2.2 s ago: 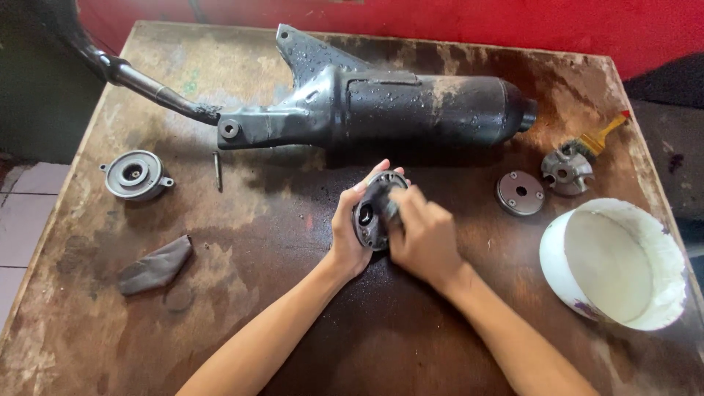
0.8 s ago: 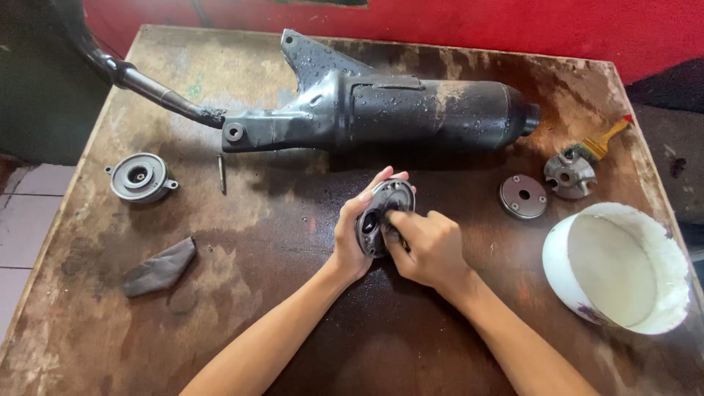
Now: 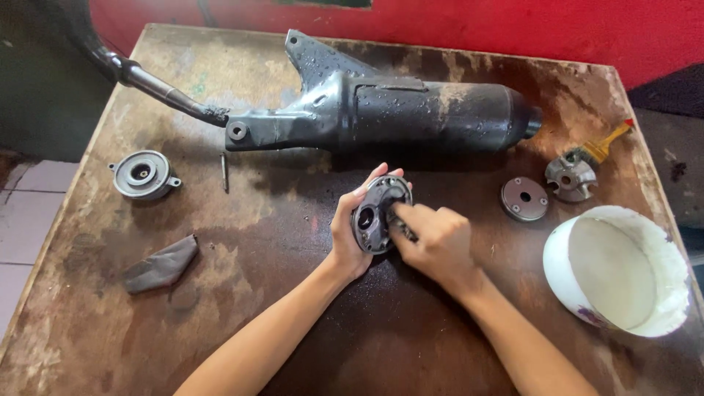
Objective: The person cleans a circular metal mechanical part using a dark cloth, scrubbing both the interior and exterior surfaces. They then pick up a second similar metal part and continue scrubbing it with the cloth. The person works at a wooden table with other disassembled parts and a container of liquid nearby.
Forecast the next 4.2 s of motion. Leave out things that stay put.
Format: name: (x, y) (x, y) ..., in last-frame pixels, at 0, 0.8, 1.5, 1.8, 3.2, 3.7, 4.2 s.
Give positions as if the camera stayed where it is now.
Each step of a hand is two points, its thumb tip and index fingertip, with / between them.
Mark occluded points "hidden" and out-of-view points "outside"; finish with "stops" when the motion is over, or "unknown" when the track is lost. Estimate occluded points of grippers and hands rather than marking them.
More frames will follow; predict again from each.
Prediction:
crumpled dark scrubbing cloth: (395, 215) (409, 207) (395, 213) (398, 213) (394, 215) (382, 219) (386, 215)
right hand: (392, 226)/(396, 208) (402, 213)/(409, 197) (392, 225)/(395, 213) (394, 221)/(399, 209) (393, 225)/(396, 212) (382, 234)/(390, 219) (387, 234)/(390, 221)

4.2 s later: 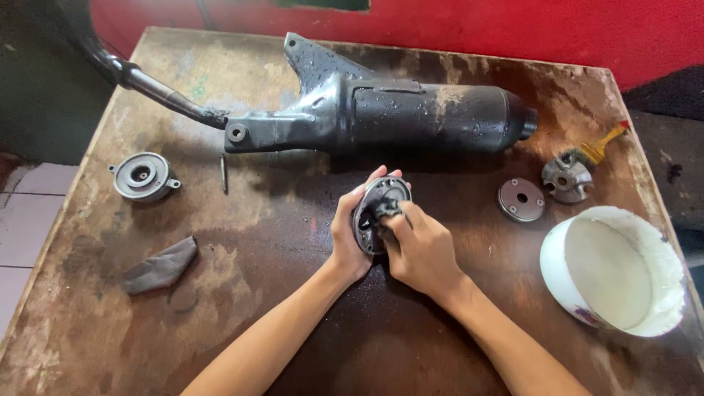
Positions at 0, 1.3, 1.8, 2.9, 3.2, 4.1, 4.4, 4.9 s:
crumpled dark scrubbing cloth: (384, 213) (378, 225) (373, 225) (377, 230) (374, 225) (397, 205) stops
right hand: (385, 233)/(388, 220) (388, 236)/(382, 219) (390, 239)/(382, 218) (388, 241)/(383, 222) (389, 231)/(384, 218) (400, 211)/(400, 201) (395, 211)/(403, 205) (401, 211)/(406, 204)

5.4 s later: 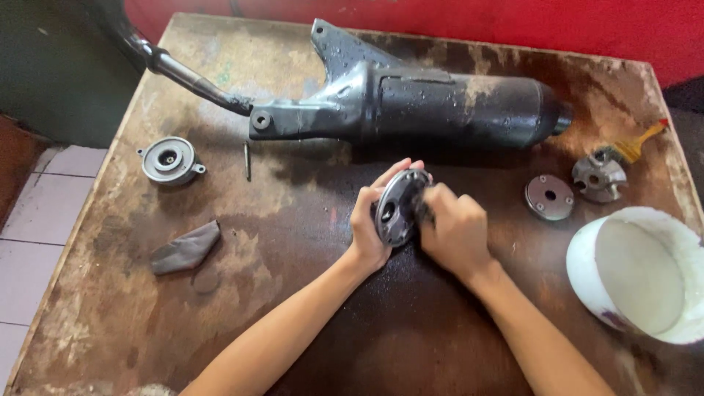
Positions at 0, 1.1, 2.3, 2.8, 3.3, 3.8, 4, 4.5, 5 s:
large round metal cover plate: (400, 208) (237, 195) (83, 316) stops
small round metal housing with two lugs: (169, 162) (169, 162) (169, 162) (115, 154) (277, 195) (334, 182) (335, 182) (376, 187) (405, 190)
crumpled dark scrubbing cloth: (417, 201) (278, 181) (249, 139) (264, 160) (324, 189) (348, 212) (346, 222) (390, 191) (460, 132)
left hand: (380, 188)/(411, 159) (245, 184)/(252, 157) (227, 169)/(189, 121) (223, 134)/(213, 120) (275, 167)/(330, 167) (303, 170)/(352, 170) (301, 167)/(353, 169) (337, 165)/(386, 176) (330, 172)/(369, 183)
right hand: (419, 206)/(425, 200) (271, 188)/(272, 168) (238, 137)/(250, 135) (251, 154)/(266, 152) (321, 204)/(321, 201) (352, 222)/(348, 218) (345, 234)/(341, 208) (385, 194)/(388, 171) (457, 135)/(465, 127)

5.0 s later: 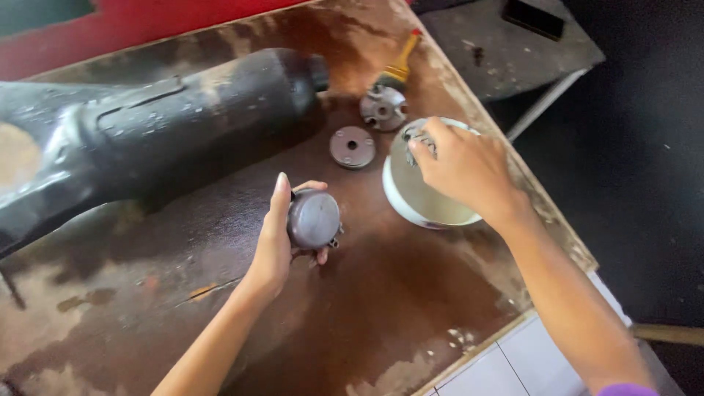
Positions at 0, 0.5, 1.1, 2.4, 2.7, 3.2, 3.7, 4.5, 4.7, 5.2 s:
small round metal housing with two lugs: (315, 219) (361, 193) (397, 200) (394, 208) (389, 204) (388, 202) (391, 200) (397, 206) (392, 201) (400, 203)
crumpled dark scrubbing cloth: (419, 141) (399, 158) (399, 216) (395, 209) (415, 205) (413, 203) (384, 222) (417, 201) (387, 225) (391, 233)
left hand: (277, 180)/(324, 191) (326, 153)/(373, 169) (365, 165)/(405, 176) (369, 179)/(407, 187) (355, 166)/(399, 186) (353, 165)/(395, 185) (361, 173)/(395, 184) (369, 180)/(406, 177) (354, 180)/(394, 171) (384, 206)/(401, 179)
right hand: (415, 144)/(426, 136) (397, 166)/(402, 151) (400, 211)/(408, 199) (401, 206)/(404, 188) (398, 210)/(402, 196) (402, 208)/(407, 192) (392, 221)/(394, 209) (404, 212)/(405, 196) (398, 222)/(398, 207) (402, 218)/(403, 209)

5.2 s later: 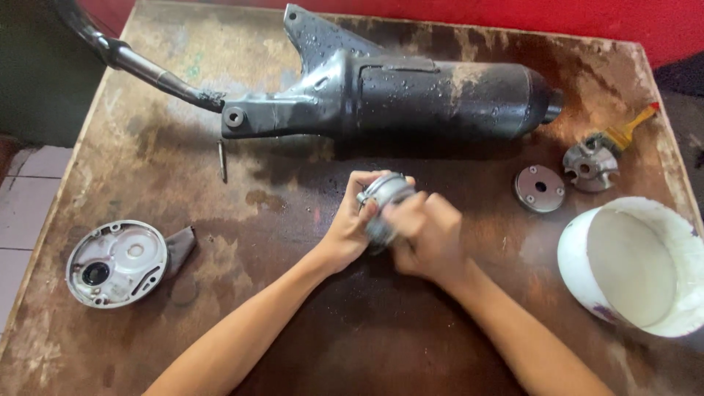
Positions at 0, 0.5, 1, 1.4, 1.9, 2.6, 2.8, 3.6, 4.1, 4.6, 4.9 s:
small round metal housing with two lugs: (386, 200) (387, 202) (381, 208) (389, 204) (390, 206) (387, 216) (384, 210) (386, 218) (389, 213) stops
crumpled dark scrubbing cloth: (381, 230) (387, 232) (386, 223) (417, 193) (420, 194) (402, 230) (384, 236) (398, 237) (388, 246) (407, 230) (385, 250)
left hand: (371, 204)/(388, 175) (402, 238)/(401, 169) (392, 234)/(399, 178) (396, 227)/(400, 174) (395, 229)/(403, 175) (397, 237)/(408, 186) (388, 238)/(404, 173) (399, 240)/(407, 175) (395, 245)/(396, 162) (402, 235)/(402, 183) (407, 250)/(404, 188)
right hand: (391, 214)/(390, 205) (399, 220)/(401, 205) (389, 217)/(399, 198) (399, 208)/(403, 196) (400, 204)/(410, 190) (397, 219)/(401, 205) (388, 222)/(394, 213) (394, 218)/(406, 208) (382, 236)/(392, 219) (393, 231)/(398, 215) (385, 238)/(393, 220)

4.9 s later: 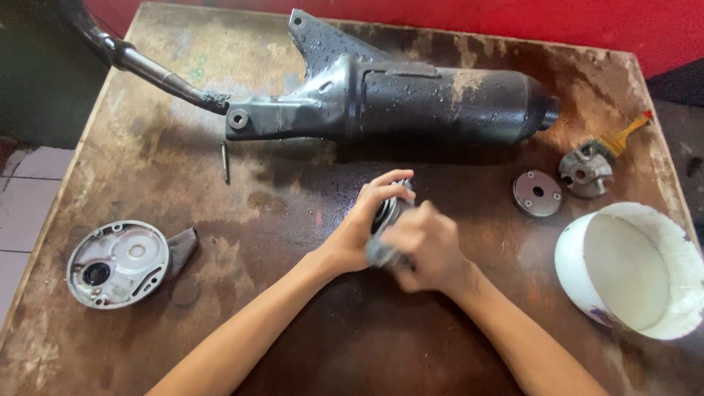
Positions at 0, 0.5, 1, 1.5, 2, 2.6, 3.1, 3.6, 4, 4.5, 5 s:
small round metal housing with two lugs: (391, 216) (389, 218) (397, 221) (401, 219) (394, 213) (391, 214) (400, 208) (394, 208) (395, 204) stops
crumpled dark scrubbing cloth: (386, 253) (418, 213) (429, 206) (433, 191) (418, 207) (410, 213) (426, 192) (419, 203) (398, 224) (386, 247) (404, 216)
left hand: (408, 254)/(407, 192) (391, 241)/(404, 180) (398, 244)/(407, 180) (402, 243)/(410, 174) (393, 239)/(406, 166) (392, 233)/(414, 172) (406, 239)/(409, 166) (410, 236)/(401, 175) (395, 236)/(401, 163) (406, 234)/(394, 175) (394, 229)/(395, 174)
right hand: (386, 241)/(395, 223) (410, 204)/(416, 193) (417, 200)/(421, 195) (421, 197)/(423, 189) (404, 208)/(409, 198) (401, 212)/(406, 201) (410, 193)/(415, 188) (404, 199)/(409, 189) (396, 217)/(399, 204) (397, 227)/(400, 213) (401, 209)/(406, 187)

